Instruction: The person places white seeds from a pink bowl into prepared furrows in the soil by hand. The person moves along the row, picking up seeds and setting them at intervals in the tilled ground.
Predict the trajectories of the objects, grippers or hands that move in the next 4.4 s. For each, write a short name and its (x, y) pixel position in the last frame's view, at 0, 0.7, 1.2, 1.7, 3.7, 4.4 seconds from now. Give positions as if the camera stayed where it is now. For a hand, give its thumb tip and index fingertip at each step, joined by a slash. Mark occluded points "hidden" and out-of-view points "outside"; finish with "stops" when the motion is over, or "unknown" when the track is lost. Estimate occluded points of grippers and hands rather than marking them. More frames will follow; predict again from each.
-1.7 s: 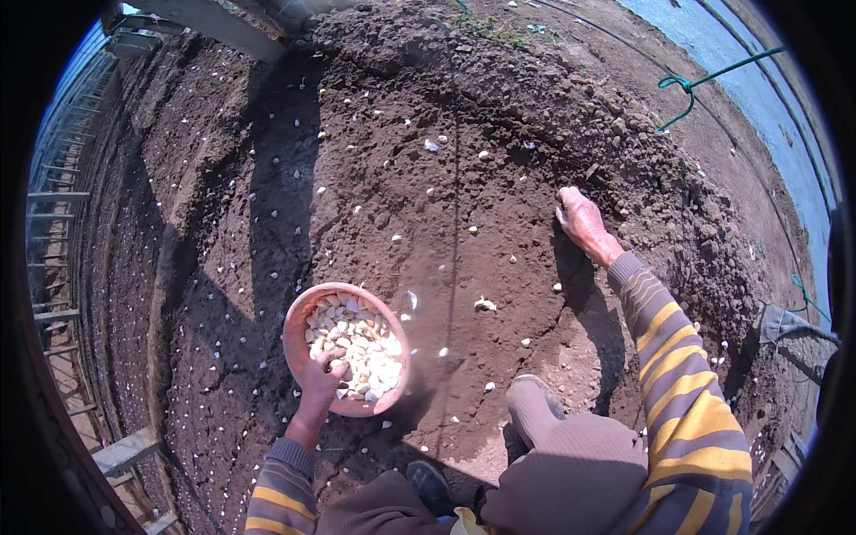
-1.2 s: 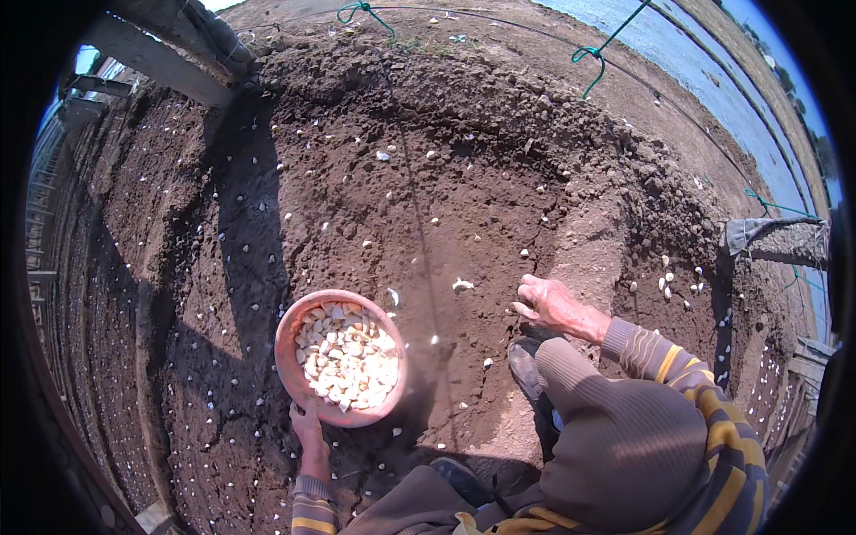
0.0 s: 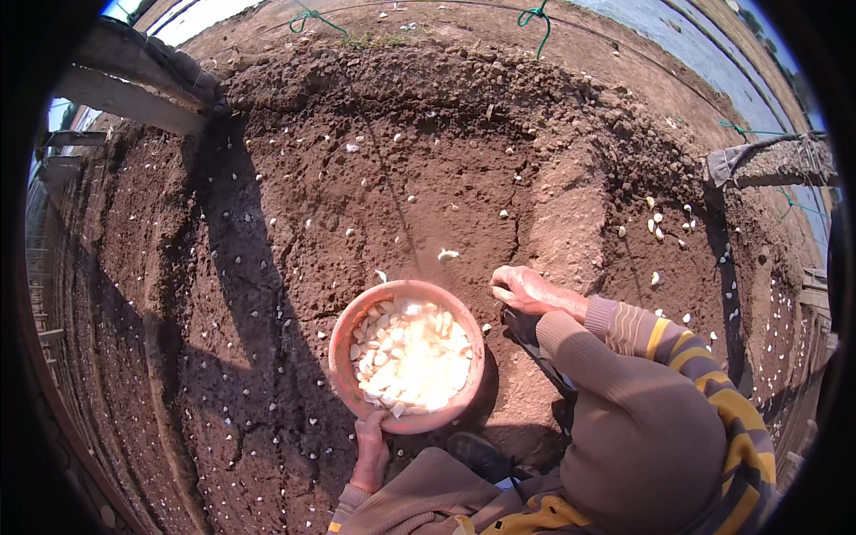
left hand: (384, 410)/(384, 401) (366, 421)/(365, 411) (360, 419)/(360, 410) (353, 433)/(347, 429) (356, 427)/(352, 423) (356, 425)/(354, 421)
right hand: (494, 291)/(496, 288) (509, 212)/(513, 208) (507, 213)/(506, 210) (461, 210)/(457, 207) (414, 200)/(414, 200) (416, 205)/(413, 201)

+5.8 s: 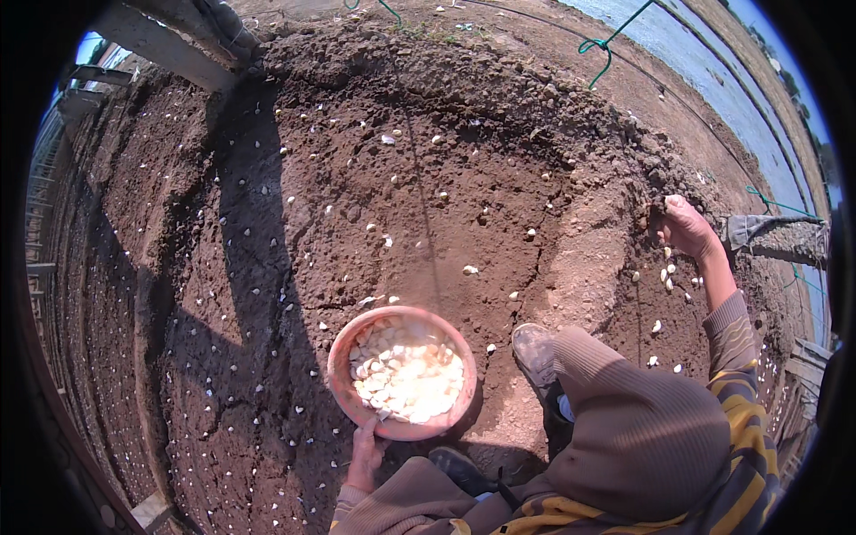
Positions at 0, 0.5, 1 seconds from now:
pink bowl of white seeds: (401, 373) (395, 369) (489, 287)
left hand: (375, 415)/(378, 408) (374, 423)/(372, 409) (414, 346)/(421, 337)
right hand: (645, 210)/(651, 224) (613, 301)/(621, 294) (572, 303)/(559, 290)

